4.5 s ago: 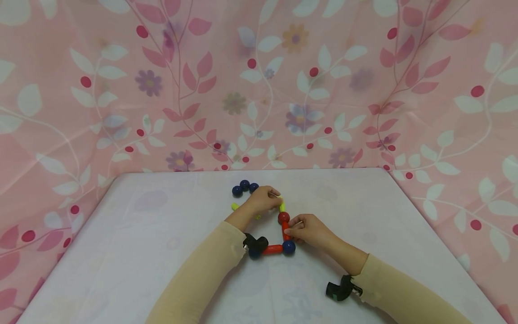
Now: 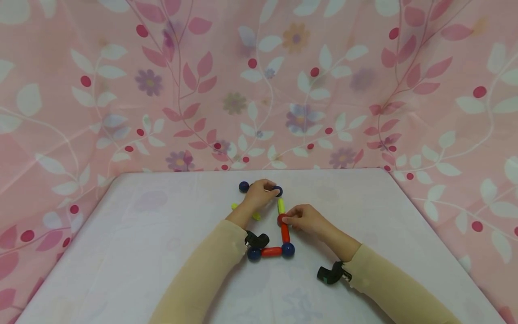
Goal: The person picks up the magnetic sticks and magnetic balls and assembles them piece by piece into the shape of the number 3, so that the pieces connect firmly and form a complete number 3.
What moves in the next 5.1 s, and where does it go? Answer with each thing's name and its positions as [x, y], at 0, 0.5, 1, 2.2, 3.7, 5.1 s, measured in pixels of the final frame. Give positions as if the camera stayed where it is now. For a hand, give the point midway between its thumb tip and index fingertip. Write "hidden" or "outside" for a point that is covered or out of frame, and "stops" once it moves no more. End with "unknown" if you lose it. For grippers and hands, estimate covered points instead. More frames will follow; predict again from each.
yellow-green magnetic stick: [235, 207] [235, 207] [235, 207] hidden [239, 210] [246, 201]
left hand: [276, 189] [278, 191] [278, 192] [265, 191] [237, 210] [243, 202]
right hand: [283, 220] [283, 221] [283, 221] [283, 220] [283, 221] [281, 195]

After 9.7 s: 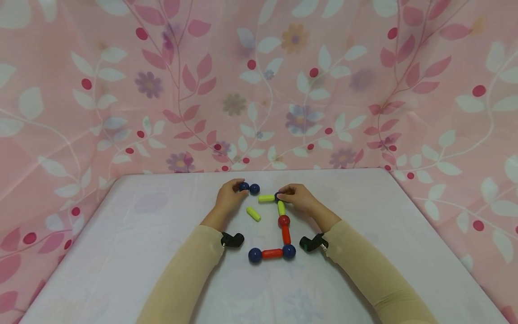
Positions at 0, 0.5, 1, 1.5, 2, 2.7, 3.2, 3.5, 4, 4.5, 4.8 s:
dark blue magnetic ball: [244, 187] [243, 188] [245, 195] [251, 199] stops
left hand: [244, 186] [243, 188] [246, 196] [251, 199] [252, 198] [251, 199] [247, 200] [248, 206] [251, 211] [251, 215] [251, 218]

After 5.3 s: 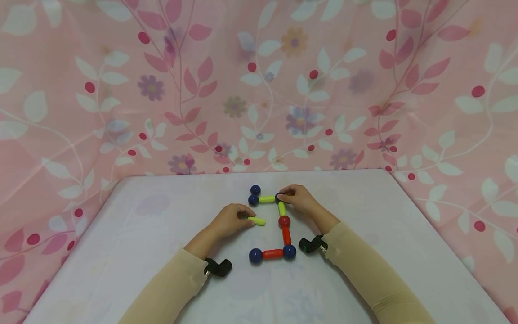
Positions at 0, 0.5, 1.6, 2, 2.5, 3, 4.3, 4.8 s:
yellow-green magnetic stick: [257, 221] [257, 221] [264, 221] [268, 221] stops
left hand: [253, 221] [254, 222] [260, 223] [263, 223] [266, 224] [266, 224] [255, 198] [253, 188]
right hand: [277, 196] [282, 196] [284, 221] stops

